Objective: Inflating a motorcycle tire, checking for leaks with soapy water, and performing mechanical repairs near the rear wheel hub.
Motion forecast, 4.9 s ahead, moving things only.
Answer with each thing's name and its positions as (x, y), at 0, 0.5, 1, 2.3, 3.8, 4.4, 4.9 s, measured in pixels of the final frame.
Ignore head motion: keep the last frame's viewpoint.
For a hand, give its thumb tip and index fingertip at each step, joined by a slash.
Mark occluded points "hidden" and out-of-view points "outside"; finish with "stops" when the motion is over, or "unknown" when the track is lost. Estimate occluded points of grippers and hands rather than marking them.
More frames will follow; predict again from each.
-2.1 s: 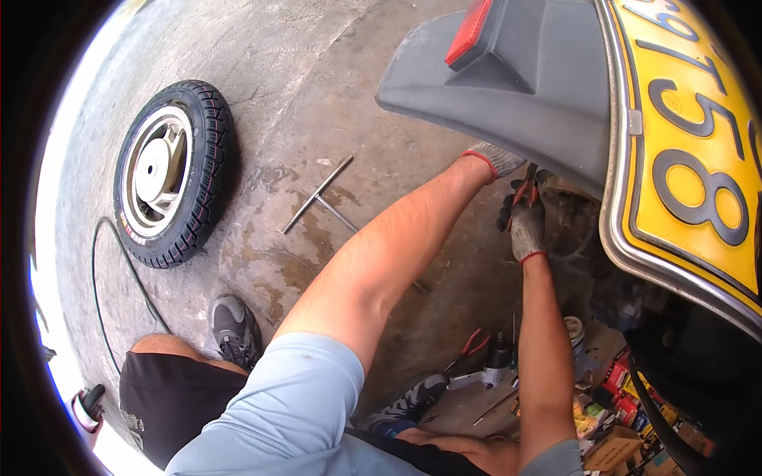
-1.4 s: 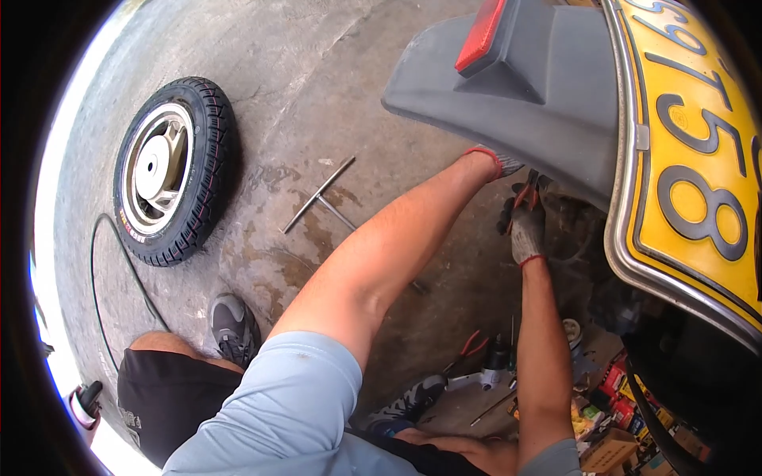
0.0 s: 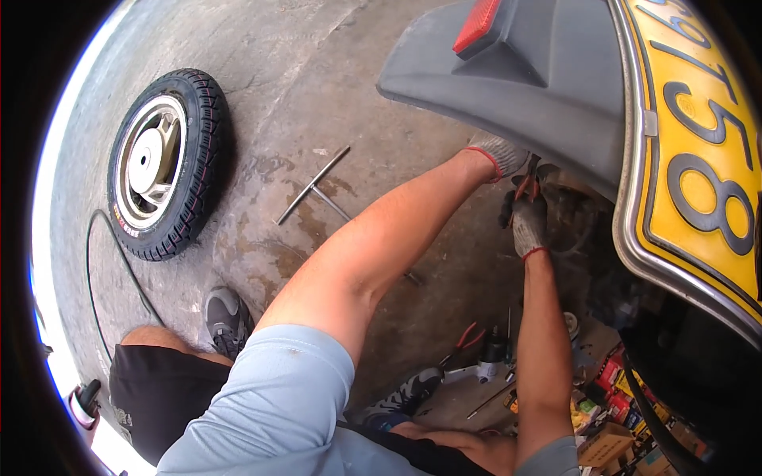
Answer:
metal T-handle socket wrench: (321, 194) (321, 194) (321, 194) (370, 87) (386, 100) (363, 59) (378, 89)
left hand: (535, 142)/(540, 135) (525, 143)/(529, 127) (415, 212)/(419, 192) (340, 58)/(348, 76) (372, 90)/(373, 101) (378, 74)/(374, 79) (376, 93)/(362, 94)
right hand: (514, 193)/(516, 183) (517, 196)/(518, 182) (517, 192)/(517, 180) (524, 185)/(517, 181) (518, 198)/(517, 185) (516, 194)/(509, 196) (517, 203)/(518, 186)

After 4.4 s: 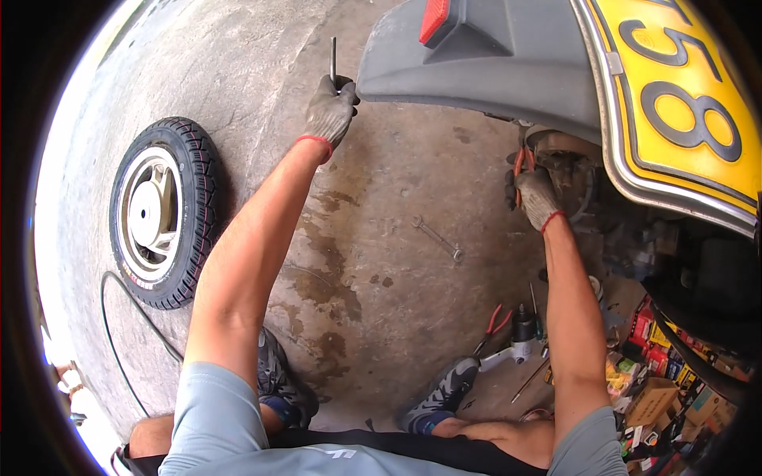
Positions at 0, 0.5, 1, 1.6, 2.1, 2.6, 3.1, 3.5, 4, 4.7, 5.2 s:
metal T-handle socket wrench: (335, 74) (356, 99) (350, 98) (357, 95) (349, 95) (353, 85) (367, 100) (358, 98) (351, 97) stops
left hand: (353, 85)/(349, 90) (355, 103)/(342, 107) (340, 101)/(345, 99) (354, 70)/(353, 89) (331, 69)/(346, 86) (337, 84)/(347, 68) (356, 82)/(353, 99) (334, 77)/(343, 76) (334, 103)/(342, 88) (333, 69)/(342, 84) (330, 99)/(333, 98)
right hand: (512, 171)/(506, 175) (514, 179)/(511, 164) (517, 177)/(505, 165) (517, 181)/(508, 167) (523, 175)/(511, 163) (517, 178)/(515, 161) (516, 176)/(512, 159) (518, 172)/(516, 155) (518, 179)/(513, 161) (516, 175)/(510, 174) (519, 177)/(516, 162)

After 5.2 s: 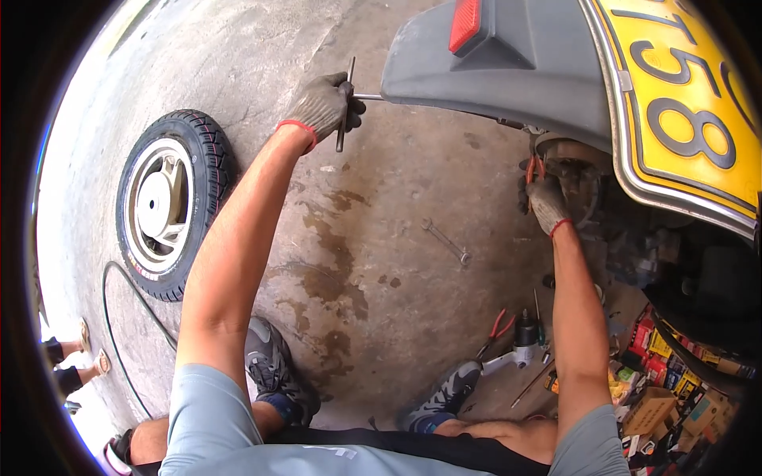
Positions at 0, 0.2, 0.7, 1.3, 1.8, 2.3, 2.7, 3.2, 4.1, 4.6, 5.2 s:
metal T-handle socket wrench: (368, 96) (370, 97) (372, 90) (371, 97) (373, 99) (392, 106) hidden hidden (374, 113) (370, 92) (368, 93)
left hand: (346, 99)/(349, 99) (351, 107)/(357, 80) (354, 93)/(360, 98) (353, 93)/(357, 102) (363, 97)/(365, 91) (362, 93)/(359, 83) (387, 102)/(388, 91) (375, 100)/(372, 88) (362, 110)/(358, 108) (355, 90)/(358, 83) (355, 89)/(357, 75)
right hand: (527, 184)/(525, 168) (526, 185)/(523, 166) (528, 178)/(524, 165) (532, 178)/(526, 162) (532, 179)/(530, 161) (486, 164)/(484, 145) (456, 153)/(454, 136) (480, 163)/(479, 149) (524, 176)/(523, 180) (530, 185)/(525, 172) (525, 182)/(519, 180)

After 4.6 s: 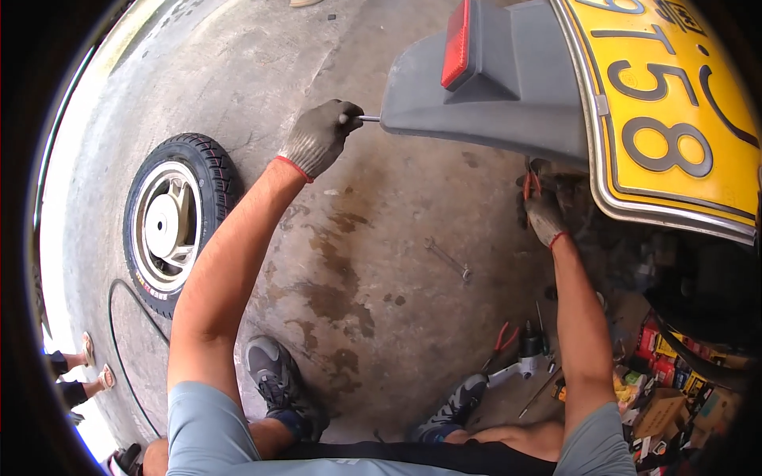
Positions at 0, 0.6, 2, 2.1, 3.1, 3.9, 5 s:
left hand: (355, 116)/(357, 109) (355, 115)/(357, 101) (353, 117)/(355, 104) (356, 117)/(359, 101) (350, 115)/(363, 88) (358, 115)/(361, 106) (355, 111)/(356, 103)

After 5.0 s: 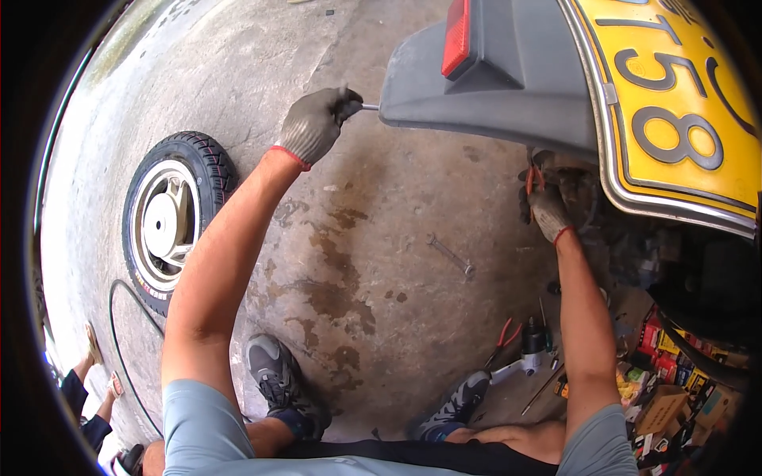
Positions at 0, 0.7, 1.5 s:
right hand: (527, 191)/(519, 188) (543, 180)/(526, 172) (530, 197)/(524, 183)

